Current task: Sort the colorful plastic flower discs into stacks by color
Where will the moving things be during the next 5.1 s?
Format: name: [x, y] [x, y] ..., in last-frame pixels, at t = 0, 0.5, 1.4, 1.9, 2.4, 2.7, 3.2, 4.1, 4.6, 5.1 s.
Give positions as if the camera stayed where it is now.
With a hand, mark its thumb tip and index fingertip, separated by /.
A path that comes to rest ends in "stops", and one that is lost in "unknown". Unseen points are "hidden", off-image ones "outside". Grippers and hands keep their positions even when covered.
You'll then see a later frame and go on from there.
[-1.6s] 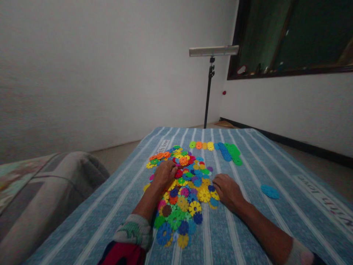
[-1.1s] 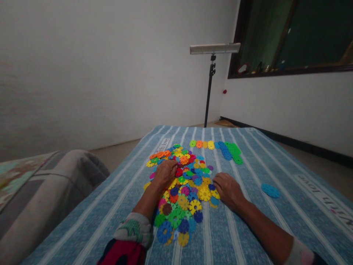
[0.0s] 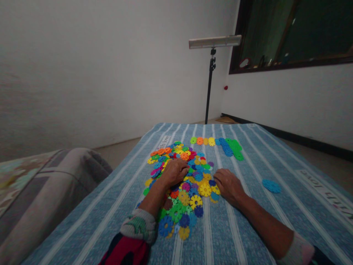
small light blue flower disc: hidden hidden hidden [197, 168] [209, 151] [216, 142] [216, 142] [214, 140] stops
small light blue flower disc: hidden hidden hidden hidden hidden hidden hidden [205, 172] [206, 172] [213, 156]
left hand: [188, 169]/[187, 173] [186, 169]/[184, 174] [159, 158]/[160, 156] [157, 161]/[157, 158] stops
right hand: [215, 179]/[214, 183] [216, 179]/[214, 183] [214, 177]/[212, 179] [200, 171]/[200, 174] [213, 150]/[212, 154] [220, 140]/[221, 145] [219, 141]/[221, 146] [210, 171]/[211, 174] [210, 176]/[209, 175] [216, 155]/[218, 156]

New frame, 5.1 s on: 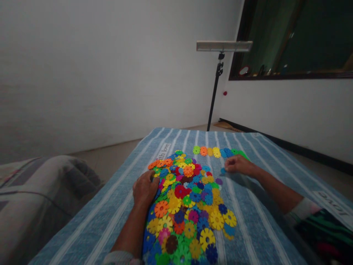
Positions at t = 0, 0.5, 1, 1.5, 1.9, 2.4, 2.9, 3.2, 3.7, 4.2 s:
small light blue flower disc: [223, 172] [223, 153] [223, 154] [223, 154] [223, 154] [223, 154] [223, 154] hidden hidden hidden
small light blue flower disc: hidden hidden hidden hidden [207, 189] [208, 188] [216, 174] [225, 153] stops
right hand: [226, 171]/[228, 171] [228, 155]/[227, 156] [227, 153]/[224, 153] [210, 183]/[207, 184] [213, 193]/[205, 193] [211, 191]/[214, 189] [214, 170]/[216, 172] [228, 152]/[228, 155] [226, 154]/[225, 155] [224, 155]/[222, 156]

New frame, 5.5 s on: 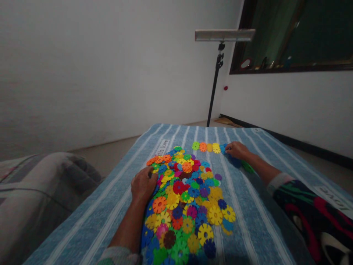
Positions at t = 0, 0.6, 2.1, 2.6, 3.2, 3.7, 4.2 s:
left hand: [155, 173]/[154, 168] [155, 173]/[153, 168] [157, 171]/[156, 166] [160, 171]/[162, 171] [161, 173]/[166, 174] stops
right hand: [227, 151]/[225, 153] [228, 151]/[226, 151] [211, 220]/[208, 196] [227, 210]/[218, 200] [220, 213]/[215, 210] stops

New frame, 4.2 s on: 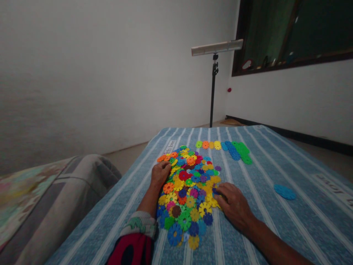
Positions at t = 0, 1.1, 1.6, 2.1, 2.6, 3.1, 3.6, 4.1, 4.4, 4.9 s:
left hand: [171, 165]/[172, 167] [168, 164]/[169, 164] [168, 164]/[169, 163] [167, 164]/[167, 162] [170, 167]/[171, 166] [171, 167]/[173, 167] [172, 166]/[173, 166] stops
right hand: [217, 196]/[214, 194] [217, 196]/[214, 195] [217, 195]/[214, 194] [218, 194]/[214, 193] [217, 195]/[215, 194] [218, 196]/[215, 195] [217, 197]/[214, 195] [215, 160]/[212, 160] [210, 159]/[209, 155] [206, 161]/[205, 158]

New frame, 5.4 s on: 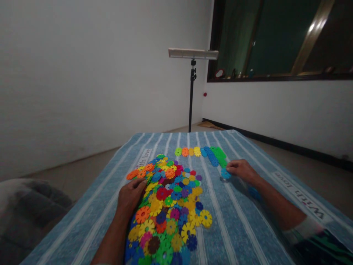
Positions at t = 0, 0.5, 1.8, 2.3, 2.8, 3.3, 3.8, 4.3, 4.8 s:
large sky blue flower disc: [226, 174] [256, 186] hidden [260, 198] stops
large blue flower disc: outside outside outside outside outside [186, 215] [217, 164] [216, 164] [216, 169]
right hand: [226, 170]/[227, 173] [255, 180]/[256, 184] [255, 196]/[253, 199] [203, 240]/[202, 237] outside/[152, 264] [188, 208]/[187, 214] [218, 160]/[216, 162] [217, 163]/[213, 163] [172, 217]/[171, 222]

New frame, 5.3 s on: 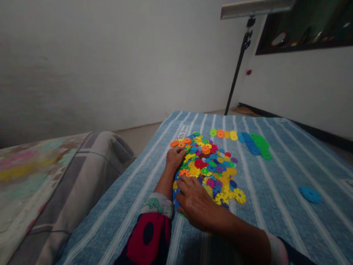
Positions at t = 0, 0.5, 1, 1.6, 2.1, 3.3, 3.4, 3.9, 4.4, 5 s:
blue flower disc: [178, 202] [183, 201] [240, 151] [254, 150] [255, 151] [255, 151] [255, 151] [255, 151] hidden hidden
small blue flower disc: hidden hidden hidden hidden hidden [204, 160] [203, 160] [219, 157] [240, 135] [239, 135]
right hand: [176, 207]/[177, 199] [183, 202]/[184, 204] [241, 149]/[241, 151] [255, 146]/[253, 147] [234, 156]/[231, 157] [204, 159]/[203, 158] [204, 160]/[203, 160] [217, 153]/[214, 154] [243, 136]/[240, 138] [238, 139]/[235, 138]

